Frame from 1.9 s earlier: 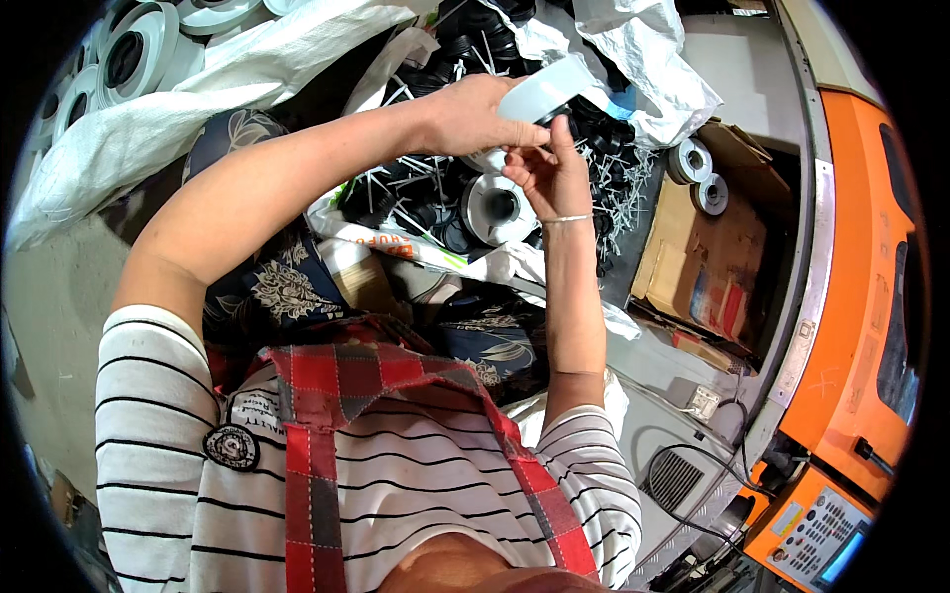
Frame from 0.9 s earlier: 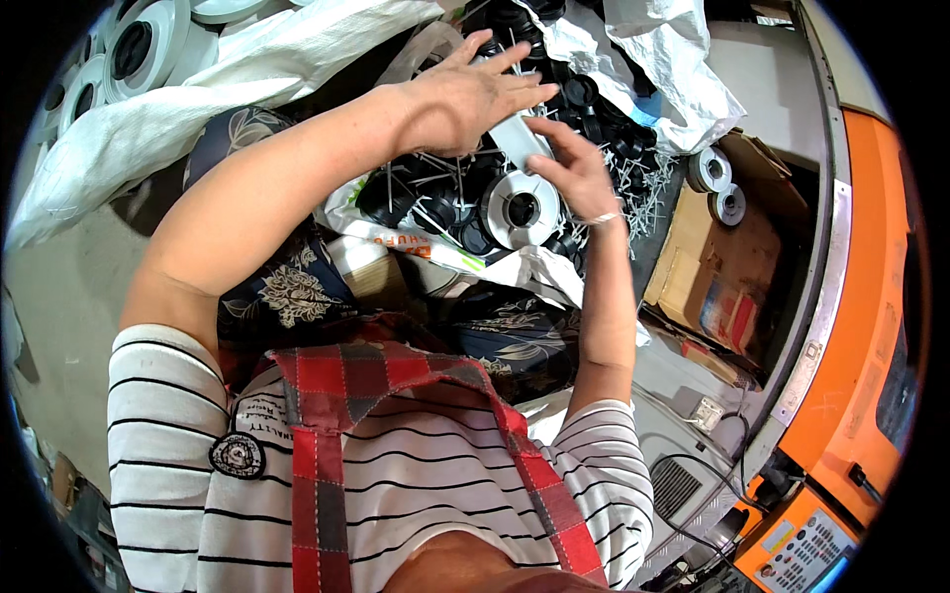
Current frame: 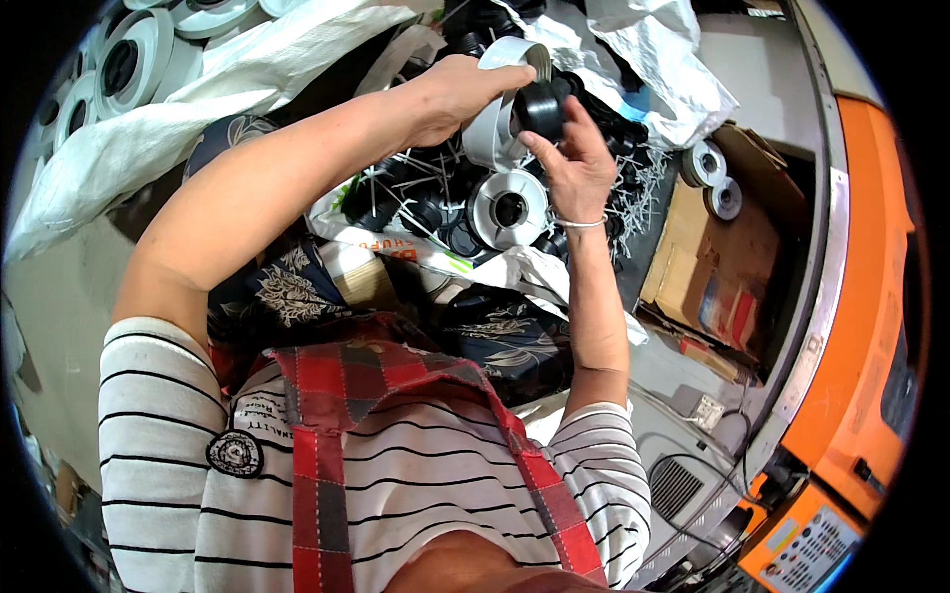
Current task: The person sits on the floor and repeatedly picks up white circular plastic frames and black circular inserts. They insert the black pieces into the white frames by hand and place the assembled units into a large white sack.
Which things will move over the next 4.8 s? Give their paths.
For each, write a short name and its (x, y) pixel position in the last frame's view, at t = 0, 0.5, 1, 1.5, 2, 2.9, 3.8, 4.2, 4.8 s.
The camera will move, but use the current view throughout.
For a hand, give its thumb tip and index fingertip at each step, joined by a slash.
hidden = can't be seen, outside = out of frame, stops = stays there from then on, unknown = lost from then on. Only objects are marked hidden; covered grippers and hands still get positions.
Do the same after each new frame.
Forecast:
white circular plastic frame: (502, 104) (497, 150) (521, 124) hidden hidden hidden hidden hidden hidden
black circular insert: (540, 110) (524, 161) (535, 148) hidden hidden hidden hidden hidden hidden
white circular plastic frame: (508, 209) (508, 209) (508, 209) (507, 205) (489, 163) (485, 133) outside hidden hidden
left hand: (527, 78)/(519, 97) (529, 127)/(512, 138) (542, 149)/(530, 140) outside (449, 172)/(496, 155) (513, 110)/(503, 119) outside unknown
right hand: (538, 134)/(564, 116) (486, 182)/(543, 128) (562, 141)/(521, 153) (520, 182)/(563, 159) (533, 157)/(527, 153) (494, 170)/(537, 111) (527, 140)/(494, 156) (460, 156)/(456, 163) (425, 169)/(429, 158)

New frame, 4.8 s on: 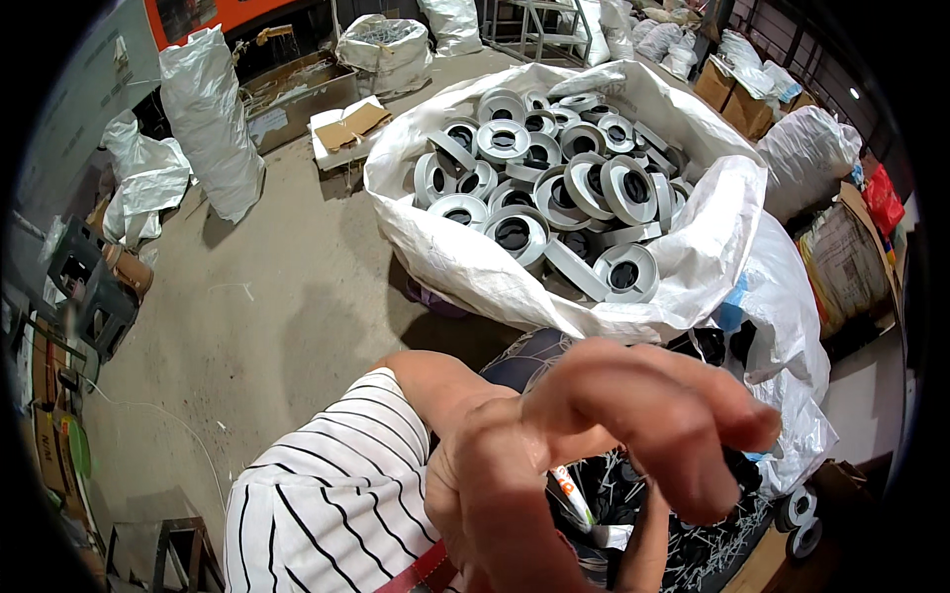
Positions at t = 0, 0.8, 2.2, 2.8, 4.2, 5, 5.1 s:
white circular plastic frame: (629, 188) (650, 155) hidden hidden hidden hidden hidden
black circular insert: (634, 187) (641, 153) hidden hidden hidden hidden hidden
left hand: (614, 564)/(657, 525) (604, 198)/(626, 184) (595, 402)/(603, 387) (591, 394)/(593, 381) stops
right hand: (623, 427)/(626, 425) (609, 452)/(615, 455) (558, 460)/(574, 439) (571, 457)/(586, 441) stops

